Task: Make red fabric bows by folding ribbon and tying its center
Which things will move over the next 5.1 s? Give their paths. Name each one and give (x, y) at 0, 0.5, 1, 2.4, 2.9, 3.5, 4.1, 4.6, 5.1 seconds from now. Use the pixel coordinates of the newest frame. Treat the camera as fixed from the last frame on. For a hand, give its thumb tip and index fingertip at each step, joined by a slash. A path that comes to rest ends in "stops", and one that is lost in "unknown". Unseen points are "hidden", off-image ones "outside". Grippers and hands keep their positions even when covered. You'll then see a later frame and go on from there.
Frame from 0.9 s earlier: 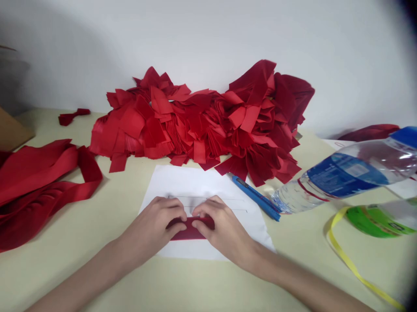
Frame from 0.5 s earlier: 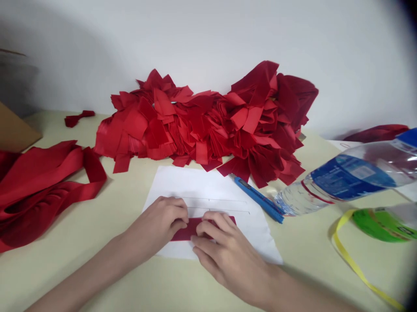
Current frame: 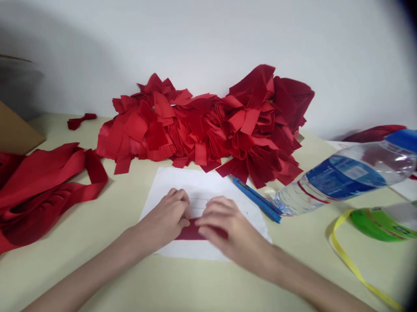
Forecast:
folded red ribbon strip: (192, 230) (196, 230) (205, 207) (199, 227) (200, 224) (199, 225) (198, 225) (200, 225) (203, 231)
left hand: (184, 217)/(186, 226) (188, 214)/(191, 225) (181, 200)/(188, 207) (188, 221)/(191, 233) (186, 217)/(188, 228) (186, 226)/(192, 232) (190, 227)/(193, 236) (188, 229)/(193, 232) (195, 223)/(190, 237)
right hand: (200, 235)/(197, 237) (200, 221)/(197, 225) (215, 212)/(215, 210) (208, 221)/(206, 227) (210, 216)/(209, 222) (209, 224)/(204, 226) (206, 228)/(205, 229) (203, 225)/(205, 225) (208, 226)/(207, 230)

